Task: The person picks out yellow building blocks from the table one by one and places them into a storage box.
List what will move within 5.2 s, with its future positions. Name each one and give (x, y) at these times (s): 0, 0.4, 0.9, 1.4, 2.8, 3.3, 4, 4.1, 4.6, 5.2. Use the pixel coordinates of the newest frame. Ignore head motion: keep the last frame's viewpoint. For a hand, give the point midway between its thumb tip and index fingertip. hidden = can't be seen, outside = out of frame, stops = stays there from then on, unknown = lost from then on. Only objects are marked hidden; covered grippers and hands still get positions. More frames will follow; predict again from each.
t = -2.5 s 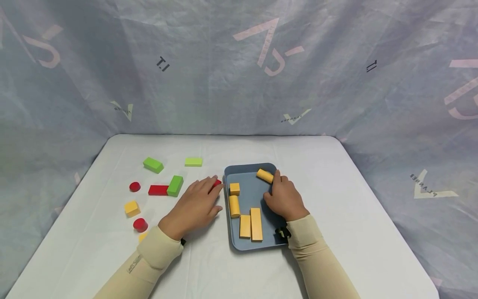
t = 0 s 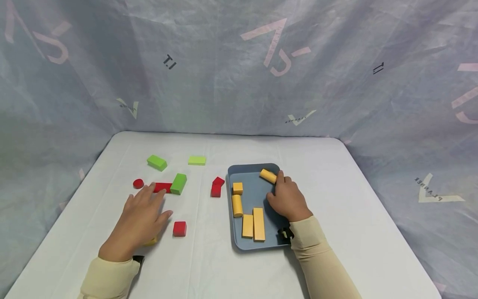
yellow wooden cube: (137, 205) (137, 205) (137, 205) (137, 205) (145, 205) (151, 203) (162, 197) (166, 197) (179, 193) (195, 189)
left hand: (167, 204) (162, 206) (157, 210) (150, 213) (144, 206) (152, 206) (163, 196) (165, 194) (178, 190) (193, 187)

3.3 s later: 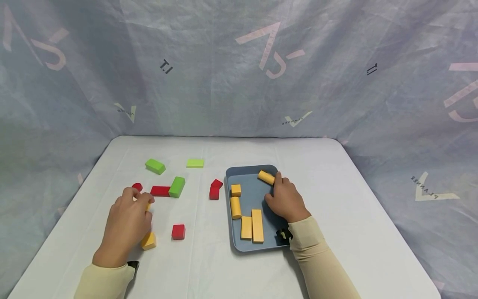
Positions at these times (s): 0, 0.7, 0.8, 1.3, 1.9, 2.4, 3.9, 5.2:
yellow wooden cube: (149, 206) (160, 200) (164, 200) (177, 196) (193, 191) (202, 188) (230, 188) (247, 200)
left hand: (150, 209) (161, 199) (163, 197) (176, 193) (191, 190) (202, 185) (230, 183) (246, 199)

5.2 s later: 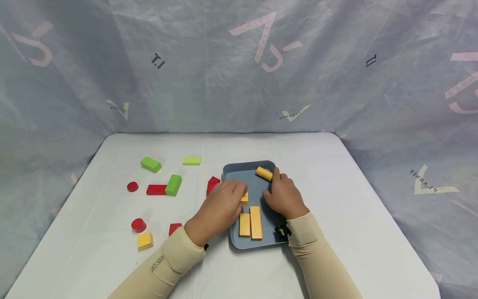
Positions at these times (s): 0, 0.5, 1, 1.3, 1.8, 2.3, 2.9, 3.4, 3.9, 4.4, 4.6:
yellow wooden cube: (244, 198) (246, 200) (247, 205) stops
left hand: (243, 197) (244, 205) (244, 208) (243, 209) (244, 210) (243, 210) (246, 220) (251, 218) (257, 231) (247, 217) (243, 216)

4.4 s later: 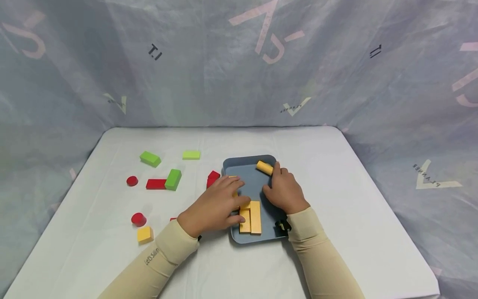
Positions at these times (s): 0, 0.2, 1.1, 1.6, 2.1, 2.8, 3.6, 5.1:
left hand: (247, 212) (244, 211) (223, 213) (208, 216) (196, 218) (185, 222) (168, 227) (149, 236)

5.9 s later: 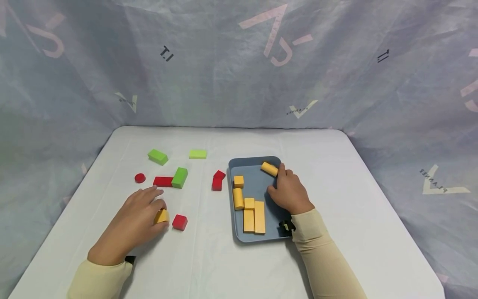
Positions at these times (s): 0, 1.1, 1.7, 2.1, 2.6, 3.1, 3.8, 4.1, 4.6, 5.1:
yellow wooden cube: (162, 217) (194, 203) (206, 197) (217, 193) (225, 189) (230, 189) (242, 189) (244, 188) (248, 188) (250, 190)
left hand: (164, 221) (195, 206) (208, 201) (217, 195) (226, 188) (231, 189) (240, 188) (243, 187) (247, 188) (249, 189)

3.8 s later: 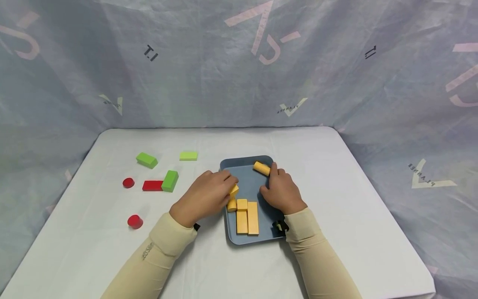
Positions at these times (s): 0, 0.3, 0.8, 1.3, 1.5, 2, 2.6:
yellow wooden cube: (234, 190) (236, 189) (240, 189) (242, 191) stops
left hand: (232, 190) (235, 188) (239, 189) (241, 190) (242, 190) (242, 195) (241, 195)

